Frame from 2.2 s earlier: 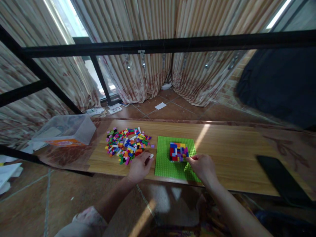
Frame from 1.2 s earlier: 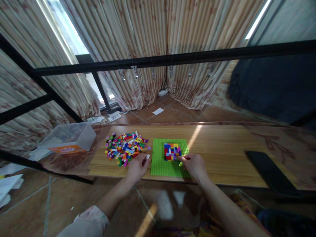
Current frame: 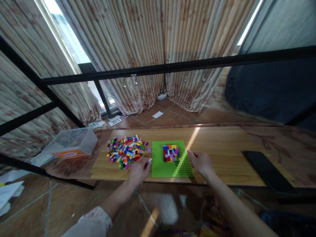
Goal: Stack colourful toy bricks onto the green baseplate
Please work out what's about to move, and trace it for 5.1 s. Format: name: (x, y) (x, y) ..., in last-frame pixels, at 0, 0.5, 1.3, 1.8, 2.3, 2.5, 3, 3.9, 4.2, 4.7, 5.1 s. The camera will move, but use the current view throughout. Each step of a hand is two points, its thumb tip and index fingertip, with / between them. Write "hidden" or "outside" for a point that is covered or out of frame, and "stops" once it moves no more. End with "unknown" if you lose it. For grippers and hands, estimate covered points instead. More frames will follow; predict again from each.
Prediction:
green baseplate with brick structure: (171, 159) (171, 159) (179, 163) stops
white toy brick: (150, 160) (164, 168) (163, 153) (168, 170) (172, 159) (175, 158) (172, 157) (182, 149) stops
left hand: (151, 163)/(151, 165) (164, 170)/(165, 173) (165, 156)/(166, 158) (168, 171)/(170, 171) (174, 163)/(176, 161) (176, 161)/(176, 158) (176, 161)/(177, 148) (160, 163)/(164, 158) stops
right hand: (187, 152)/(189, 163) (189, 163)/(189, 168) (190, 152)/(187, 152) (187, 150)/(186, 146) (175, 159)/(172, 157) (176, 158)/(173, 157) (173, 158)/(170, 158) (185, 149)/(183, 152) (183, 149)/(182, 153) (181, 149)/(182, 148) (181, 149)/(182, 148)

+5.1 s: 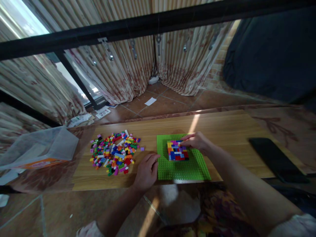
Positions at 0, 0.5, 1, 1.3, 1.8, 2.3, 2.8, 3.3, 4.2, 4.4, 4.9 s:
light blue toy brick: hidden hidden hidden hidden hidden (123, 149) (151, 155) (158, 159) (149, 160) (150, 157) (150, 157)
red toy brick: hidden hidden hidden hidden hidden hidden (159, 162) (167, 159) hidden hidden (155, 158)
left hand: (157, 163)/(162, 157) (156, 163)/(161, 158) (127, 166)/(131, 158) (117, 158)/(120, 151) (117, 160)/(125, 155) (128, 152)/(128, 151) (161, 156)/(156, 160) (171, 164)/(168, 160) (155, 162)/(155, 164) (156, 160)/(156, 162) (155, 159)/(155, 162)
right hand: (180, 144)/(181, 141) (195, 139)/(194, 146) (199, 154)/(198, 157) (199, 156)/(199, 162) (198, 153)/(201, 160) (196, 149)/(194, 153) (164, 167)/(161, 162) (169, 163)/(165, 160) (184, 146)/(181, 147) (177, 145)/(175, 147) (174, 145)/(172, 146)

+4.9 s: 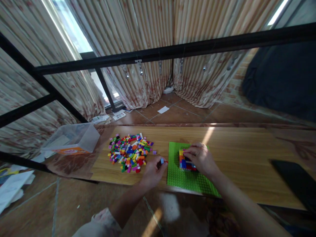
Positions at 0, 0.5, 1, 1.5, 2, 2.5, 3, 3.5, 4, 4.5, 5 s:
red toy brick: (166, 162) (167, 162) (167, 163) (168, 161) (168, 164) (183, 155) (186, 154) (183, 154) stops
left hand: (167, 164)/(166, 166) (167, 164)/(166, 166) (166, 165)/(167, 165) (167, 165)/(166, 164) (169, 169)/(168, 167) stops
right hand: (186, 152)/(184, 154) (185, 152)/(184, 152) (183, 154)/(186, 153) (185, 160)/(183, 161) (170, 165)/(168, 167) (184, 156)/(182, 157) (189, 156)/(185, 155) (185, 155)/(180, 154) (186, 154)/(182, 151) (186, 152)/(183, 154) (184, 152)/(184, 153)

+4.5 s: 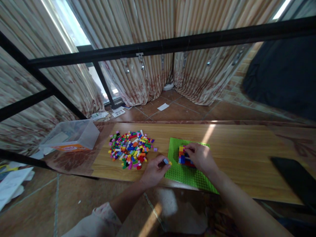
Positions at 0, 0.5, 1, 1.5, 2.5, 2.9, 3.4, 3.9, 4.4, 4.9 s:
small yellow toy brick: (170, 163) (170, 163) (169, 162) (168, 160) (187, 151) (183, 151) stops
right hand: (186, 149)/(184, 151) (184, 149)/(185, 150) (185, 147)/(184, 150) (170, 161)/(167, 160) (189, 152)/(187, 151) (185, 151)/(183, 151) (185, 150)/(182, 152) (185, 149)/(182, 150) (184, 150)/(182, 152) (182, 149)/(187, 156)

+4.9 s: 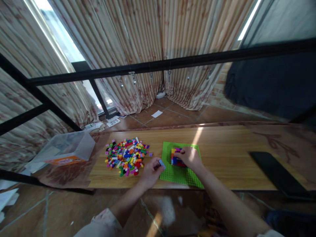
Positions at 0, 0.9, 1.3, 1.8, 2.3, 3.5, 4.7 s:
light blue toy brick: (161, 163) (181, 169) (186, 154) (182, 151) (181, 150) (185, 151) (185, 151)
small lilac toy brick: (151, 155) (151, 155) (151, 155) (151, 155) (151, 155) (151, 152) (177, 168)
left hand: (166, 168)/(163, 166) (185, 170)/(182, 169) (174, 158)/(173, 151) (174, 150)/(175, 147) (176, 149)/(175, 147) (152, 154)/(155, 148) (180, 171)/(176, 161)
right hand: (175, 152)/(180, 158) (184, 172)/(181, 175) (190, 156)/(187, 158) (185, 151)/(183, 154) (185, 151)/(184, 151) (199, 152)/(200, 160) (179, 173)/(172, 167)

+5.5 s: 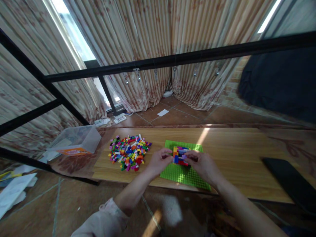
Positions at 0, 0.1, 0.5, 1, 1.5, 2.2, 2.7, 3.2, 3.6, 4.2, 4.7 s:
left hand: (173, 159)/(173, 154) (169, 155)/(170, 150) (168, 154)/(170, 151) (168, 155)/(171, 152) (172, 157)/(174, 149) (180, 162)/(181, 154) (150, 161)/(152, 151) (148, 173)/(153, 166) (183, 164)/(179, 148) (193, 166)/(183, 148) (150, 166)/(148, 152)
right hand: (184, 159)/(182, 159) (184, 156)/(182, 156) (181, 153)/(181, 153) (183, 154)/(182, 154) (181, 153)/(181, 156) (182, 153)/(180, 156) (194, 154)/(191, 155) (202, 156)/(199, 159) (205, 157)/(203, 163) (202, 159)/(202, 165) (197, 160)/(196, 161)

